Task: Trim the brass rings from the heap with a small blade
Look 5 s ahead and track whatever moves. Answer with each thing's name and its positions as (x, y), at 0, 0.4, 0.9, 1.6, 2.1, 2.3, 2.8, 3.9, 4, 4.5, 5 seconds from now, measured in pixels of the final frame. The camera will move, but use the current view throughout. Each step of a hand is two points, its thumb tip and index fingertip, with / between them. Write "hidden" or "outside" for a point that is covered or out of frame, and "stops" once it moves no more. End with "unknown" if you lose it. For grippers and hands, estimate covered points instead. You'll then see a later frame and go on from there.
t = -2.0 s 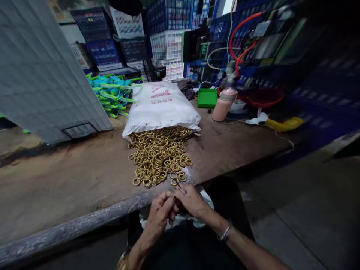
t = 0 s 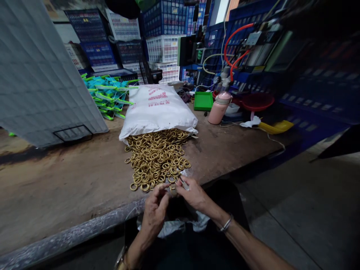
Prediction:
small blade with white wrapped handle: (184, 183) (180, 184) (180, 184) (178, 187) (180, 184) (185, 172) (181, 173) (181, 181) (178, 184) (176, 185) (178, 188)
brass ring: (175, 185) (170, 195) (170, 193) (168, 192) (171, 201) (164, 196) (158, 212) hidden hidden hidden hidden
right hand: (177, 186)/(180, 190) (172, 190)/(173, 194) (171, 187)/(174, 193) (175, 187)/(174, 193) (186, 189)/(180, 185) (187, 176)/(185, 176) (184, 175)/(182, 174) (173, 181)/(174, 184) (172, 182)/(173, 185) (170, 185)/(168, 187) (171, 187)/(168, 188)

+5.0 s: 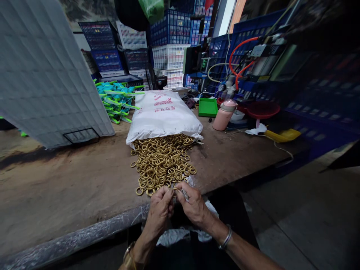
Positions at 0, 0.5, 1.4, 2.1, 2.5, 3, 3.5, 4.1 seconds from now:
small blade with white wrapped handle: (185, 194) (186, 193) (182, 190) (180, 190) (190, 177) (180, 178) (184, 182) (180, 183)
brass ring: (175, 189) (173, 193) (173, 193) (175, 196) (171, 200) (165, 207) hidden hidden
left hand: (172, 188)/(171, 199) (166, 190)/(165, 190) (174, 192)/(174, 201) (177, 198)/(176, 208) (170, 194)/(172, 200) (167, 193)/(169, 197) (170, 188)/(170, 184) (172, 191)/(174, 195)
right hand: (178, 193)/(175, 193) (177, 191)/(175, 190) (175, 188)/(179, 196) (188, 197)/(182, 194) (189, 178)/(187, 179) (185, 182)/(181, 178) (176, 184)/(177, 189) (172, 185)/(177, 196)

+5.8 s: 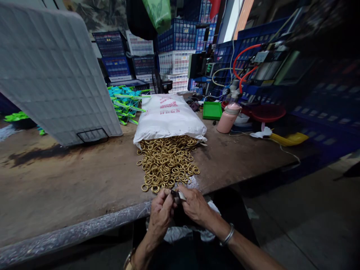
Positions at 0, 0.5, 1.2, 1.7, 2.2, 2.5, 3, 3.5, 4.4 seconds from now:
small blade with white wrapped handle: (179, 195) (193, 179) (181, 179) (186, 184) (179, 188) (180, 185) (181, 187) (181, 186) (177, 194)
brass ring: (173, 194) (173, 193) (165, 202) hidden hidden hidden hidden hidden hidden
brass ring: hidden hidden hidden (179, 183) (171, 191) stops
left hand: (174, 191)/(173, 200) (171, 194)/(171, 201) (165, 189)/(168, 195) (170, 189)/(170, 186) (172, 192)/(174, 194) (172, 190)/(173, 197) stops
right hand: (185, 200)/(177, 199) (194, 183)/(191, 183) (185, 182)/(182, 181) (180, 183)/(181, 189) (172, 186)/(178, 195) (174, 184)/(178, 193) (173, 187)/(177, 193) (174, 184)/(177, 192) (183, 199)/(177, 198)

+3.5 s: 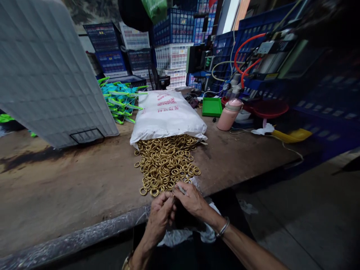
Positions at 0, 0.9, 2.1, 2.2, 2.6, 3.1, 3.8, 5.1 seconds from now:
small blade with white wrapped handle: (181, 189) (177, 198) (189, 178) (188, 178) (191, 181) (184, 189) (182, 191) (175, 197)
brass ring: (173, 195) (171, 195) (167, 205) (166, 207) hidden hidden hidden hidden
brass ring: hidden hidden hidden hidden hidden (177, 192) (173, 194) (168, 195)
right hand: (173, 188)/(177, 196) (183, 203)/(177, 202) (193, 182)/(190, 179) (194, 183)/(190, 179) (191, 184)/(189, 185) (182, 191)/(179, 190) (174, 190)/(180, 198) (182, 203)/(175, 199)

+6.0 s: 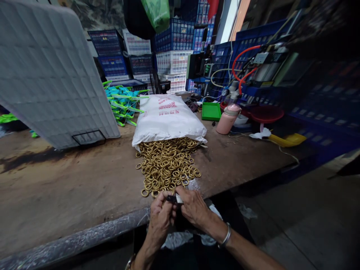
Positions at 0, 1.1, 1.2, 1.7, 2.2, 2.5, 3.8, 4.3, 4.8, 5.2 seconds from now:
small blade with white wrapped handle: (176, 199) (181, 195) (180, 195) (175, 200) (178, 197) (180, 197) (187, 179) (188, 176) (199, 182) (197, 190)
brass ring: (174, 194) (172, 197) (170, 199) (166, 208) (169, 211) (170, 211) hidden hidden hidden hidden
left hand: (174, 195)/(173, 198) (171, 199)/(172, 204) (171, 200)/(172, 206) (166, 208)/(168, 215) (167, 212)/(168, 217) (169, 212)/(170, 216) (189, 224)/(186, 225) (193, 206)/(193, 209) (194, 197)/(195, 193) (192, 197)/(191, 203)
right hand: (184, 202)/(177, 198) (171, 193)/(172, 196) (169, 196)/(170, 201) (166, 201)/(172, 209) (168, 200)/(174, 211) (171, 201)/(176, 210) (189, 183)/(188, 181) (191, 180)/(189, 178) (192, 186)/(192, 189) (189, 192)/(192, 197)

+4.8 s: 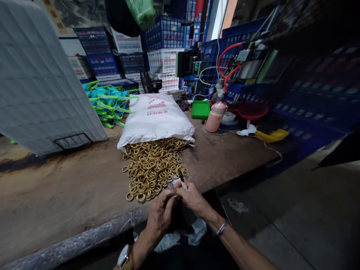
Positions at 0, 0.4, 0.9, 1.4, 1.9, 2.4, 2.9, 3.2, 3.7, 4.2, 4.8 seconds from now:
small blade with white wrapped handle: (183, 183) (181, 191) (179, 199) (174, 195) (167, 184) (177, 182) (176, 187) (173, 190) (177, 192) (174, 190) (170, 194)
brass ring: (175, 196) (171, 197) (171, 198) (168, 204) (162, 215) hidden hidden hidden hidden hidden (147, 217)
brass ring: hidden hidden hidden hidden hidden hidden (168, 198) (165, 196) (165, 198) (163, 202) (149, 202)
left hand: (176, 199)/(178, 195) (174, 199)/(174, 205) (170, 199)/(171, 205) (169, 206)/(171, 213) (161, 209)/(164, 209) (165, 197)/(165, 195) (167, 200)/(171, 199) (166, 198)/(167, 203) (162, 196)/(164, 205) (162, 201)/(163, 211) (150, 198)/(154, 197)
right hand: (176, 187)/(176, 190) (172, 194)/(176, 199) (178, 200)/(177, 204) (183, 199)/(177, 194) (170, 188)/(169, 185) (177, 186)/(175, 187) (170, 193)/(172, 197) (166, 192)/(172, 198) (171, 192)/(172, 200) (181, 197)/(175, 194) (172, 199)/(171, 195)

